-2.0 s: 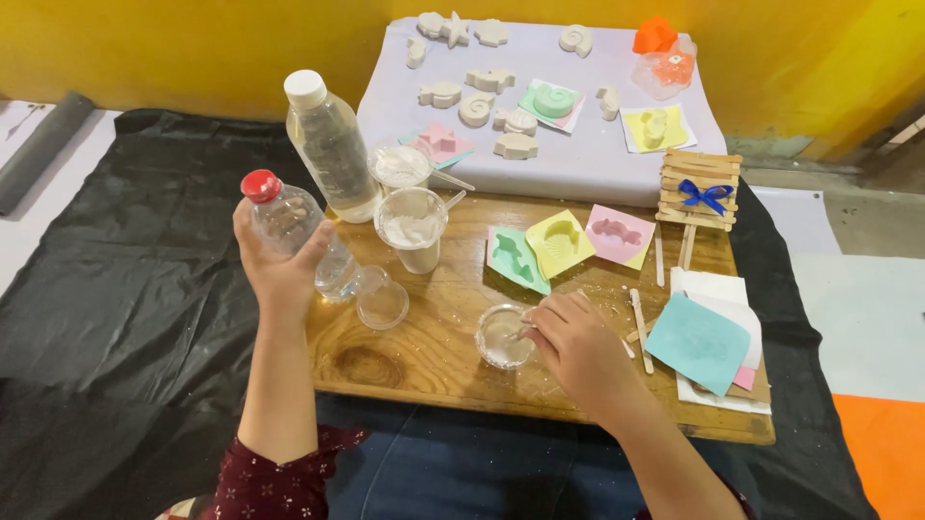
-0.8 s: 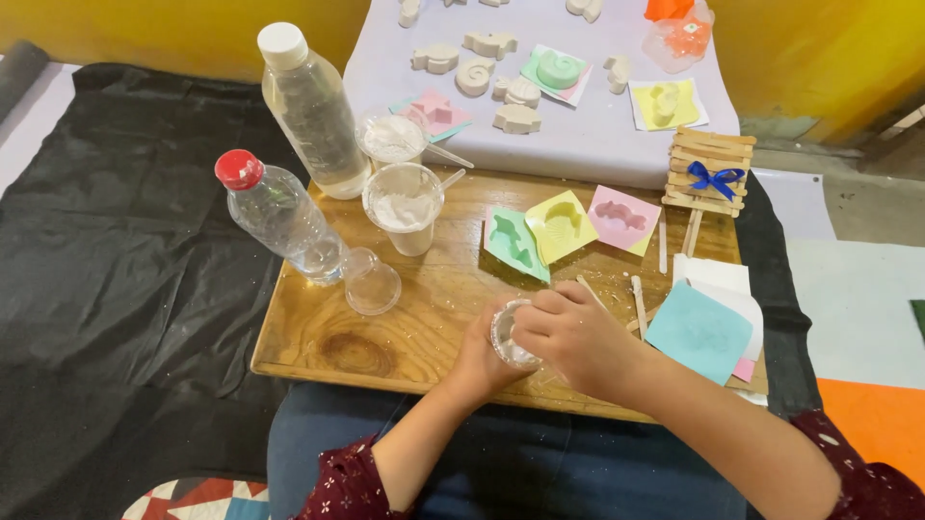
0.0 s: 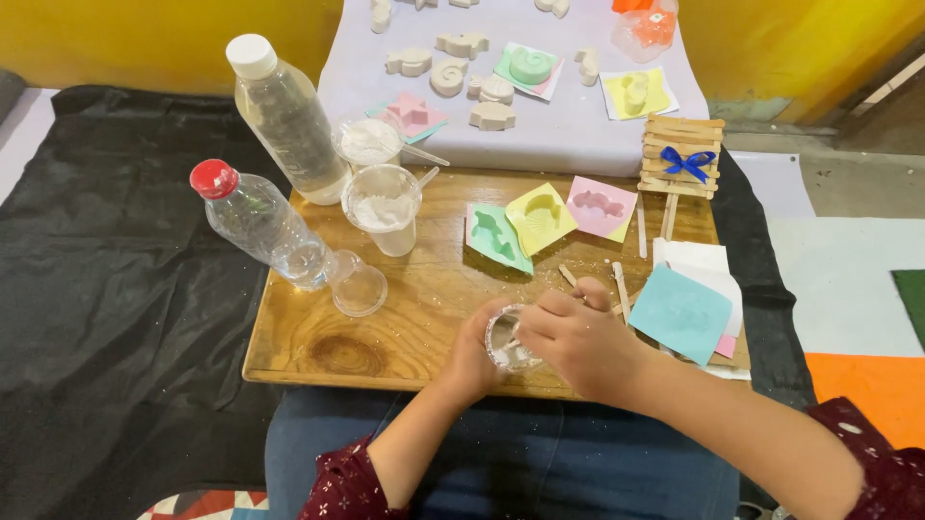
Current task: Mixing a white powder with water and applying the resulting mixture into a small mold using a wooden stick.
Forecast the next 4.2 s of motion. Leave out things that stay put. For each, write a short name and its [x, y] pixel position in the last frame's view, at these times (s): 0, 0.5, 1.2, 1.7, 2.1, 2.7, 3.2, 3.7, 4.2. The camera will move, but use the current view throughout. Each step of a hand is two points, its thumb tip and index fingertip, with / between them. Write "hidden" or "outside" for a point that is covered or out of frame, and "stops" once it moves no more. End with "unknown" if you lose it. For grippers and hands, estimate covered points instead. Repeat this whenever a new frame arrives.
right hand: [537, 335]/[533, 340] [531, 333]/[537, 341] [537, 326]/[536, 338] [518, 326]/[524, 343] [531, 314]/[531, 334] [520, 324]/[522, 343] [548, 314]/[541, 332] [532, 336]/[530, 340] [539, 338]/[543, 349]

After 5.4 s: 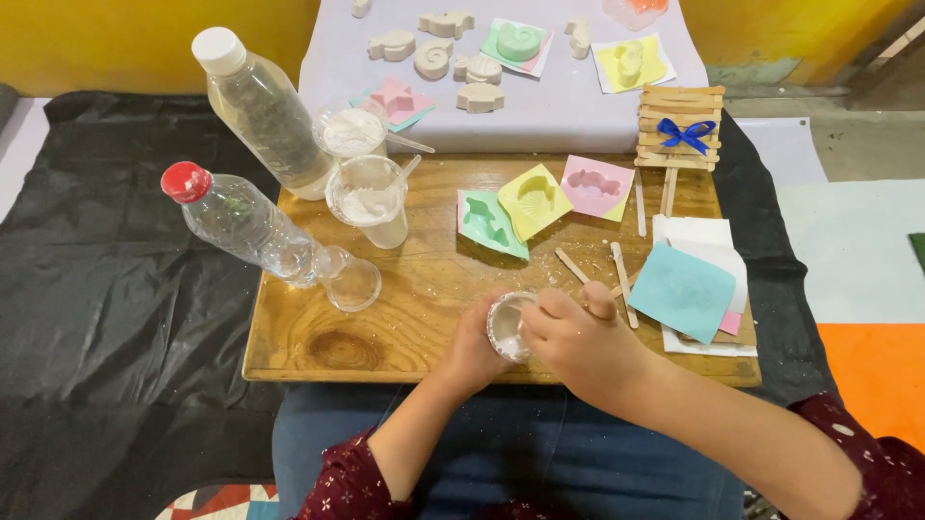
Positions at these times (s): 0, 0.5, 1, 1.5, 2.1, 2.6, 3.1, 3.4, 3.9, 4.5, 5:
small clear plastic mixing cup: [512, 326] [507, 328] [504, 331] [510, 332] [512, 342] [506, 334] [508, 336] [510, 333] [504, 332] [488, 329] [439, 325]
wooden stirring stick: hidden hidden [522, 320] [538, 342] hidden hidden hidden hidden [523, 329] [505, 323] [462, 333]
left hand: [539, 355]/[521, 299] [537, 355]/[517, 296] [526, 363]/[505, 296] [536, 363]/[507, 297] [544, 366]/[520, 312] [535, 359]/[506, 300] [543, 368]/[508, 302] [541, 362]/[506, 299] [536, 360]/[506, 301] [524, 355]/[482, 299] [466, 346]/[423, 293]
right hand: [537, 322]/[542, 341] [521, 306]/[529, 326] [543, 309]/[547, 335] [538, 299]/[541, 313] [538, 320]/[539, 337] [541, 311]/[542, 330] [534, 315]/[533, 330] [535, 308]/[537, 323] [549, 308]/[549, 326] [515, 330]/[526, 334] [558, 218]/[552, 221]

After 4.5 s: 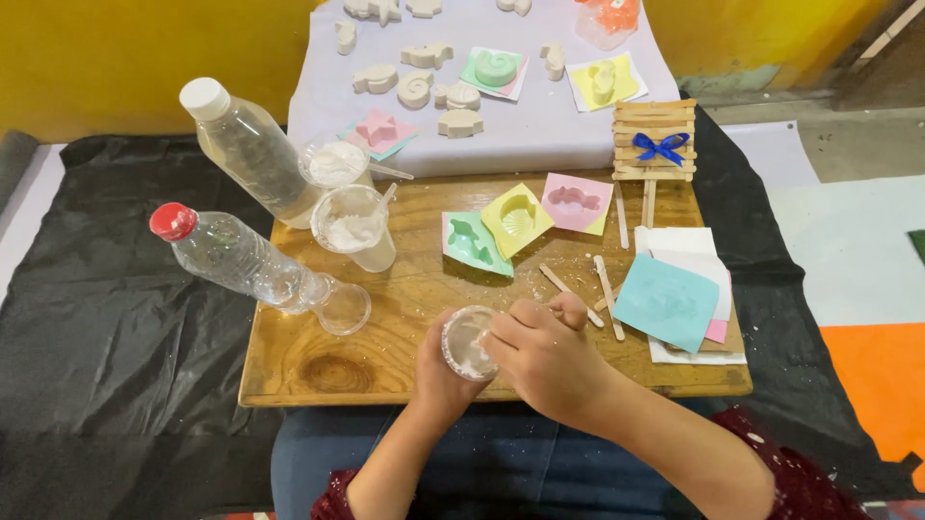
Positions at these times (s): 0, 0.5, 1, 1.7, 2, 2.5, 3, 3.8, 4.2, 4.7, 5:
small clear plastic mixing cup: [471, 344] [422, 342] [435, 352] [471, 358] [469, 349] [480, 346] [478, 354] [488, 348] [488, 340] stops
wooden stirring stick: [481, 338] [444, 349] [456, 362] [488, 343] [477, 358] hidden hidden hidden [515, 330] [522, 327] [519, 317]
yellow silicone shell mold: [516, 220] [509, 221] [506, 340] [518, 339] stops
left hand: [507, 368]/[464, 315] [449, 362]/[405, 312] [465, 373]/[418, 317] [494, 373]/[469, 325] [494, 358]/[470, 315] [491, 358]/[475, 315] [489, 356]/[474, 321] [485, 348]/[487, 317] [467, 348]/[493, 309] [465, 344]/[496, 303] [461, 340]/[493, 305]
right hand: [491, 344]/[502, 347] [537, 232]/[532, 235] [501, 375]/[509, 330] [499, 340]/[503, 338] [487, 355]/[501, 355] [497, 329]/[500, 333] [498, 348]/[505, 354] [515, 329]/[513, 329] [512, 337]/[522, 340] [534, 324]/[538, 328] [534, 315]/[535, 316]

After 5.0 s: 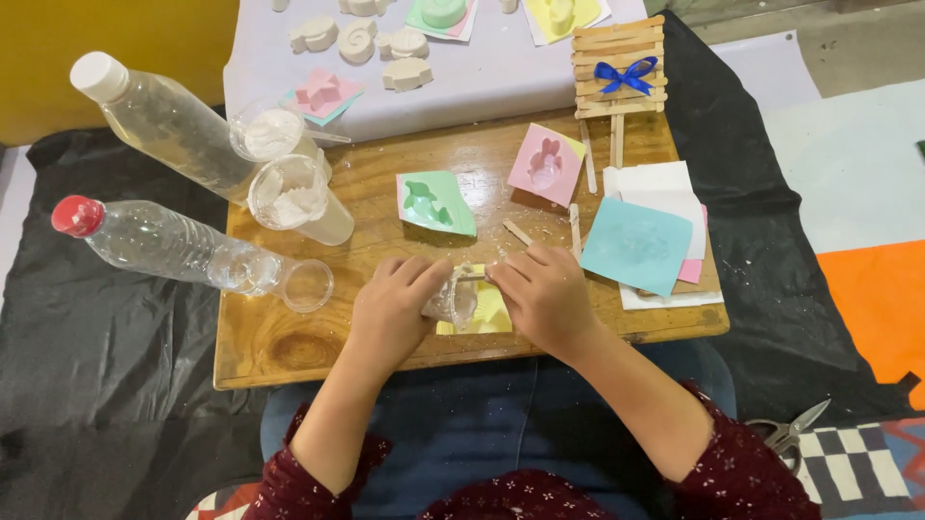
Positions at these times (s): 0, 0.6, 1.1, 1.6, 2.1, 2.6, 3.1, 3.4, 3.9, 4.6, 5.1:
small clear plastic mixing cup: [451, 298] [455, 298] [462, 294] [464, 296] [467, 291] [461, 296] [469, 291] [467, 294] [465, 295] [469, 295] [478, 297]
wooden stirring stick: [474, 277] [481, 291] [490, 288] [493, 295] [496, 282] [500, 298] [496, 290] [501, 273] [501, 289] [517, 289] [521, 280]
left hand: [424, 306]/[450, 267] [425, 307]/[453, 267] [427, 296]/[457, 262] [435, 299]/[466, 266] [431, 289]/[465, 259] [429, 288]/[462, 263] [437, 287]/[468, 256] [432, 284]/[457, 262] [420, 276]/[456, 261] [421, 267]/[456, 263] [426, 268]/[467, 264]
right hand: [489, 274]/[491, 275] [495, 284]/[500, 290] [507, 286]/[510, 292] [498, 291]/[497, 294] [498, 286]/[500, 287] [520, 288]/[523, 294] [495, 289]/[498, 288] [504, 274]/[503, 278] [515, 285]/[518, 290] [546, 279]/[548, 287] [546, 274]/[547, 282]

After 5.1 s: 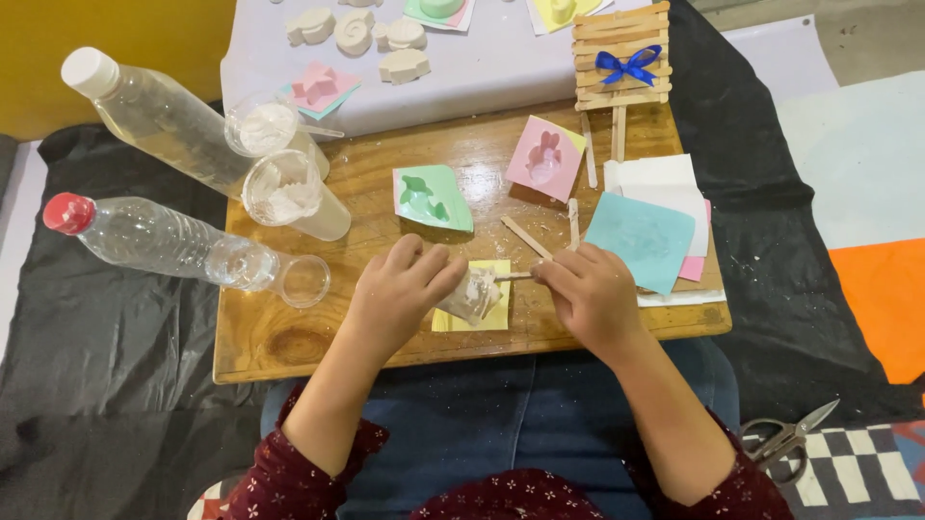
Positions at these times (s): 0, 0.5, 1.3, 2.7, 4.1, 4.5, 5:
small clear plastic mixing cup: [470, 293] [443, 285] [440, 281] [429, 281] [425, 282] [424, 283] [420, 288]
wooden stirring stick: [515, 276] [511, 293] [494, 276] [513, 285] [514, 283] [498, 282] [500, 280]
left hand: [418, 264]/[458, 259] [405, 262]/[435, 255] [413, 272]/[426, 254] [399, 281]/[421, 250] [407, 280]/[412, 253] [408, 282]/[409, 254] [405, 280]/[406, 260]
right hand: [540, 270]/[540, 278] [567, 281]/[554, 290] [547, 261]/[530, 266] [557, 255]/[558, 270] [555, 249]/[552, 265] [537, 254]/[534, 269] [543, 261]/[538, 269]

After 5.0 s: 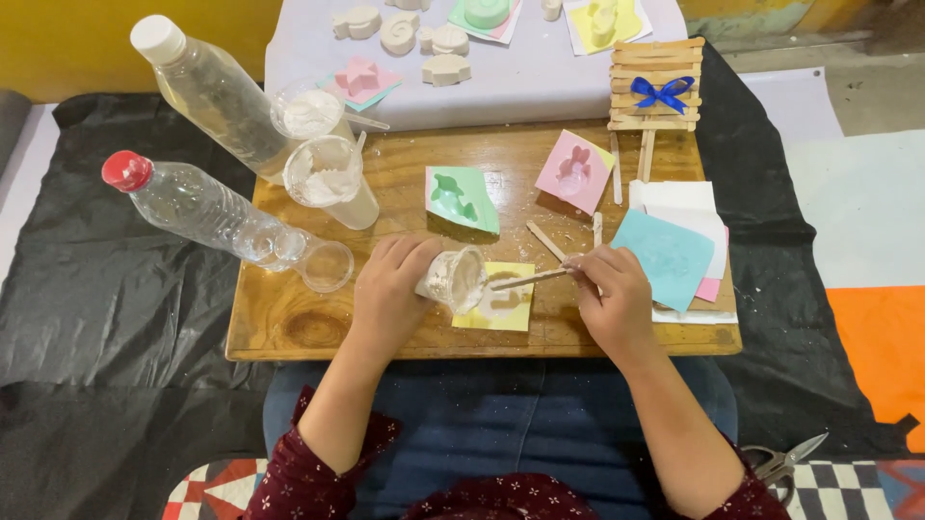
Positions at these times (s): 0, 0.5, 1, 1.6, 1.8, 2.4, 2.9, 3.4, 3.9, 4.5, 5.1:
small clear plastic mixing cup: [452, 277] [470, 282] [478, 286] [476, 280] [475, 281] [477, 283] [484, 283] [464, 264] [440, 271] [421, 267] [421, 261]
wooden stirring stick: [528, 279] [514, 260] [524, 279] [531, 285] [531, 284] [530, 276] [524, 287] [528, 293] [527, 276] stops
left hand: [436, 268]/[443, 248] [446, 263]/[464, 250] [448, 252]/[481, 249] [449, 247]/[473, 246] [449, 248]/[472, 246] [450, 251]/[472, 251] [466, 247]/[481, 250] [438, 234]/[451, 233] [445, 262]/[428, 245] [452, 276]/[420, 250] [451, 278]/[410, 248]
right hand: [571, 263]/[566, 271] [536, 256]/[531, 258] [554, 265]/[555, 274] [574, 273]/[568, 280] [580, 271]/[572, 283] [567, 275]/[562, 276] [555, 279]/[551, 288] [584, 281]/[569, 286] [594, 266]/[568, 267] [585, 261]/[559, 261] [587, 257]/[566, 262]

